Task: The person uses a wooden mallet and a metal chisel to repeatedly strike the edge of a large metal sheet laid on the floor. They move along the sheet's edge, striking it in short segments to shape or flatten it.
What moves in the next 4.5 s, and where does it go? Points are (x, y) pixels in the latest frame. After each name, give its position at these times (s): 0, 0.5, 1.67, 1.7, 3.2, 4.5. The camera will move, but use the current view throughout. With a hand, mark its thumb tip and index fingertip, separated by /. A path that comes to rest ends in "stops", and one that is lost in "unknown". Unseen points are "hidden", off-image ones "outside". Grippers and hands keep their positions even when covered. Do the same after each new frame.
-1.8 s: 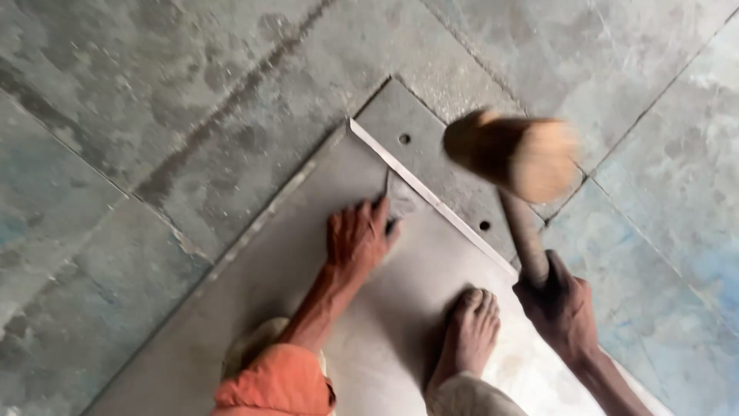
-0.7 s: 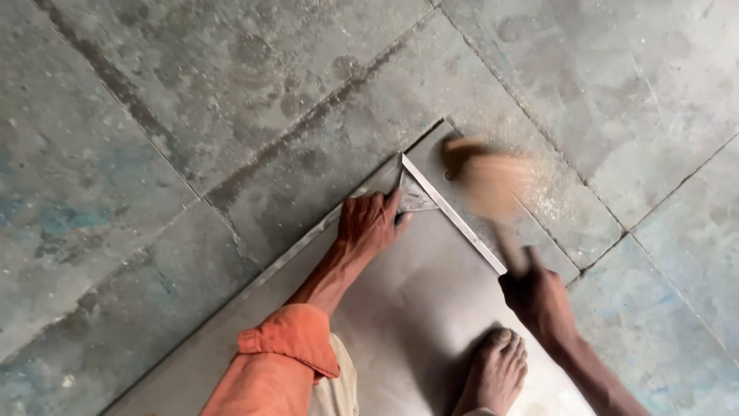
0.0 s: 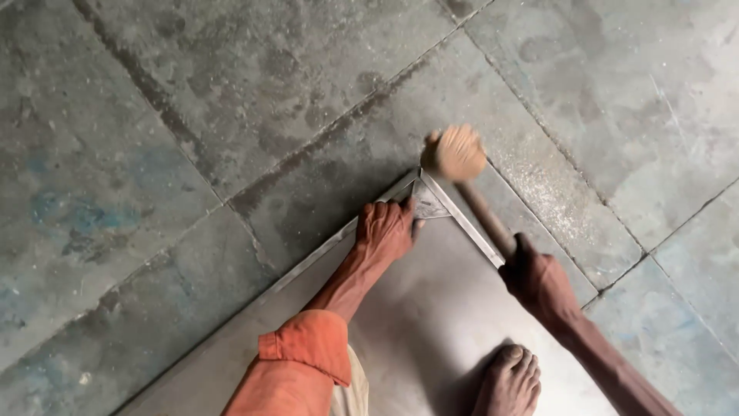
wooden mallet: (458, 165) (468, 132) (447, 155) (440, 156) (628, 358) outside
wide flat metal chisel: (425, 206) (432, 308) stops
left hand: (418, 218)/(405, 194) (397, 235)/(380, 228) (327, 201)/(308, 183) (328, 201)/(308, 182) (461, 266)/(451, 215) (414, 246)/(396, 195)
right hand: (507, 263)/(520, 245) (505, 257)/(515, 247) (499, 243)/(504, 227) (499, 239)/(504, 220) outside outside

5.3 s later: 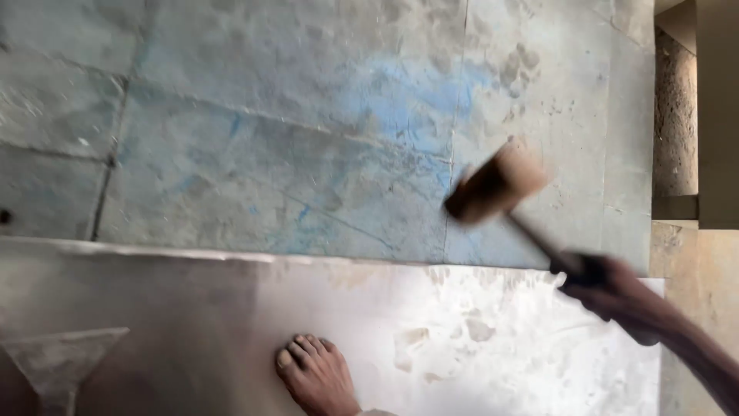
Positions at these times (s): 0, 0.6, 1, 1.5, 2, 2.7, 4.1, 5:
wooden mallet: (501, 196) (523, 253) (529, 262) (564, 248) (675, 229) (528, 238) (483, 276) (530, 284)
wide flat metal chisel: (60, 367) (60, 367) (109, 354) (167, 338) (428, 296) (418, 290) (417, 292) (446, 295)
left hand: (317, 347)/(300, 348) (316, 354)/(308, 367) (160, 393)/(140, 387) (203, 342)/(157, 362) (432, 328)/(407, 296) (426, 312)/(400, 300) (430, 311)/(401, 304) (456, 311)/(430, 307)
right hand: (555, 287)/(555, 277) (569, 343)/(568, 333) (522, 345)/(530, 344) (539, 341)/(543, 334) (569, 352)/(564, 331) (489, 348)/(493, 343) (492, 333)/(499, 330) (522, 337)/(527, 341)

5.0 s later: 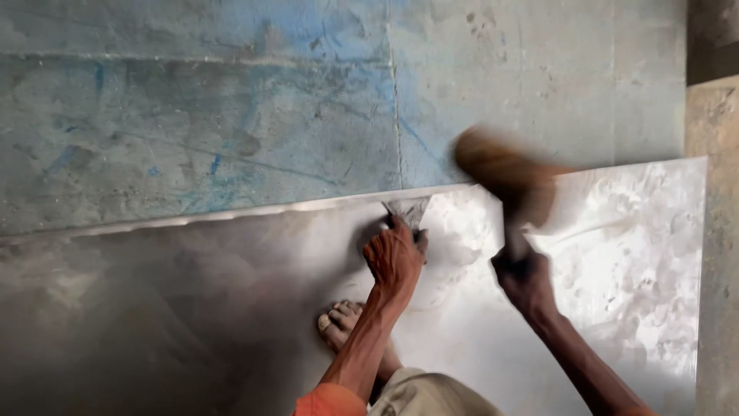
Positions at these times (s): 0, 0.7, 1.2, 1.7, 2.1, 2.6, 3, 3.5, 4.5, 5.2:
wooden mallet: (510, 187) (542, 94) (339, 209) (416, 156) (391, 202) (343, 173) (323, 184) (299, 172) (72, 230) outside
wide flat metal chisel: (406, 216) (312, 228) (311, 227) (329, 224) (329, 224) (276, 229) (273, 233) (229, 231) (121, 262) (1, 287)
left hand: (429, 232)/(402, 232) (334, 245)/(303, 250) (329, 247)/(299, 237) (347, 244)/(320, 240) (350, 240)/(322, 243) (297, 247)/(260, 242) (290, 247)/(260, 248) (256, 252)/(231, 259) (148, 265)/(104, 278) (42, 283)/(2, 290)
right hand: (503, 248)/(512, 251) (459, 245)/(472, 244) (390, 258)/(399, 241) (425, 259)/(436, 246) (435, 252)/(443, 239) (378, 244)/(385, 224) (380, 246)/(382, 208) (332, 252)/(340, 228) (203, 238)/(205, 219) (161, 239)/(152, 222)

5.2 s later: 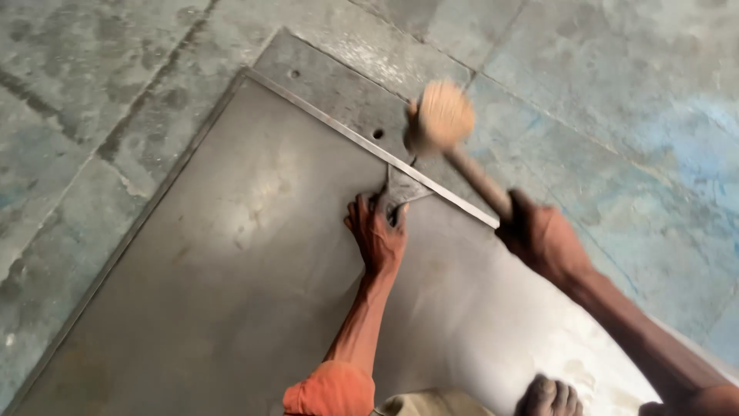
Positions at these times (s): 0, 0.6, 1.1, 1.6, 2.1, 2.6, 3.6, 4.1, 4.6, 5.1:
wooden mallet: (445, 129) (436, 122) (471, 126) (471, 102) (535, 112) (494, 119) (427, 156) (406, 138) (537, 198) (537, 187)
wide flat metal chisel: (402, 191) (390, 183) (390, 186) (399, 180) (421, 199) (433, 205) (461, 246) (461, 246) (467, 239) (478, 264)
left hand: (407, 203)/(387, 191) (394, 196)/(375, 180) (388, 200)/(370, 187) (394, 196)/(377, 182) (424, 214)/(413, 215) (435, 224)/(424, 225) (389, 201)/(354, 155) unknown
right hand: (508, 233)/(512, 219) (492, 215)/(499, 198) (487, 194)/(500, 182) (517, 214)/(519, 181) (543, 214)/(559, 204) (560, 238)/(566, 222) (507, 209)/(511, 192) (500, 189)/(506, 172) (593, 305)/(600, 284) (576, 285)/(590, 272)

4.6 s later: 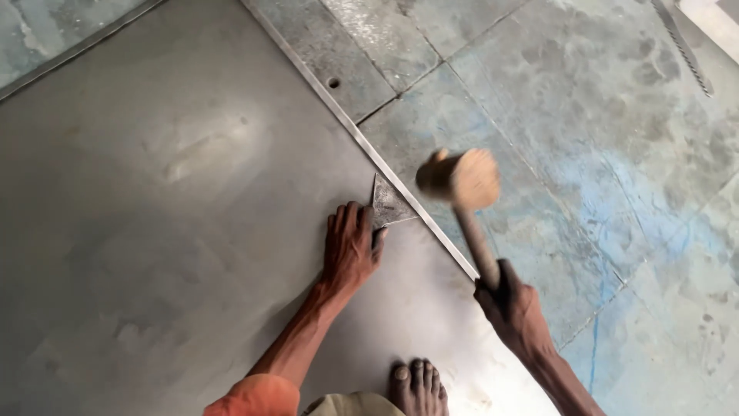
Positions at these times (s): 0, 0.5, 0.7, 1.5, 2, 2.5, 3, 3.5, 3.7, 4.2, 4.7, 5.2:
wooden mallet: (461, 188) (463, 176) (422, 173) (544, 136) (447, 211) (538, 220) (485, 199) (484, 259) (521, 260) (552, 290) outside (507, 249)
wide flat metal chisel: (387, 208) (389, 232) (389, 232) (399, 225) (414, 232) (426, 247) (433, 265) (445, 271) (445, 275) (464, 310) (463, 339) (463, 358)
left hand: (385, 231)/(366, 220) (358, 202)/(338, 130) (357, 205)/(339, 133) (396, 243)/(376, 208) (405, 247)/(396, 222) (418, 262)/(410, 228) (425, 283)/(416, 248) (438, 292)/(428, 258) (437, 293)/(426, 261) (451, 332)/(436, 304) (432, 372)/(420, 345) (435, 376)/(423, 348)
right hand: (478, 296)/(490, 280) (469, 273)/(484, 265) (461, 266)/(473, 254) (504, 272)/(515, 256) (489, 304)/(499, 291) (512, 324)/(526, 315) (497, 313)/(510, 303) (513, 351)/(524, 341) (516, 355)/(529, 347) outside/(566, 402) (651, 398)/(651, 388) (571, 350)/(579, 334)

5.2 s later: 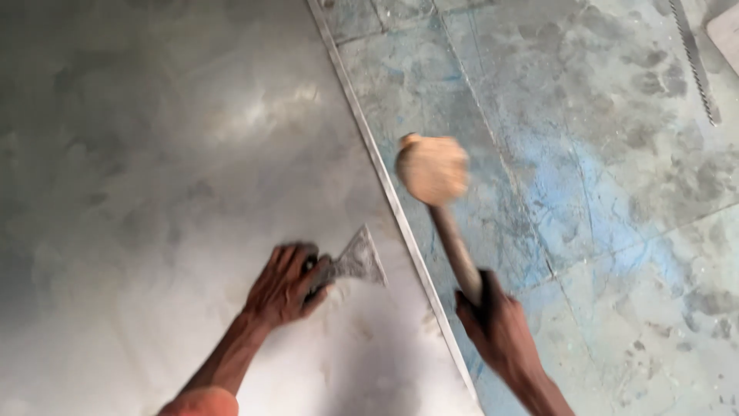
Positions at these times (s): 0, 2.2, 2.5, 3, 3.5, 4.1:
wooden mallet: (435, 183) hidden outside (508, 406) outside (598, 360)
wide flat metal chisel: (352, 262) outside (455, 412) (449, 395) (440, 370) (431, 347)
left hand: (330, 286)/(327, 255) outside outside/(444, 399) (439, 412)/(436, 378) (426, 385)/(423, 360) (414, 360)/(414, 334)

